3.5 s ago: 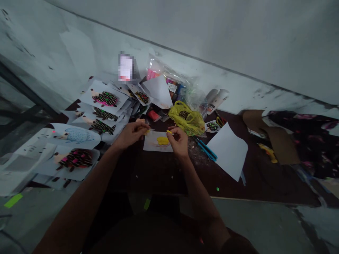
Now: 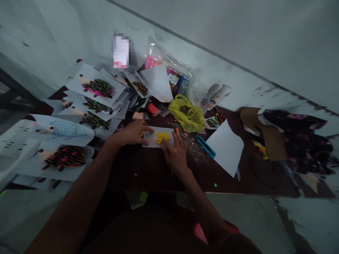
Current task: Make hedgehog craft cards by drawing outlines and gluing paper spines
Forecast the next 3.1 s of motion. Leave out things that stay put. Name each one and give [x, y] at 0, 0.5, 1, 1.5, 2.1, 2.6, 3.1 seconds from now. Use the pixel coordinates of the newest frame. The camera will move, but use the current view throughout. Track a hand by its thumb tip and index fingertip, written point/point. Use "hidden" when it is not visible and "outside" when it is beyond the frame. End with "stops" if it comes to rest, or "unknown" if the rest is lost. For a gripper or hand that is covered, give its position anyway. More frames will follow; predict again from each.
right hand: [163, 147]/[162, 140] [160, 150]/[158, 145] [162, 147]/[159, 142] [161, 150]/[160, 142] [159, 150]/[158, 142] [158, 151]/[156, 143] [159, 148]/[159, 140]

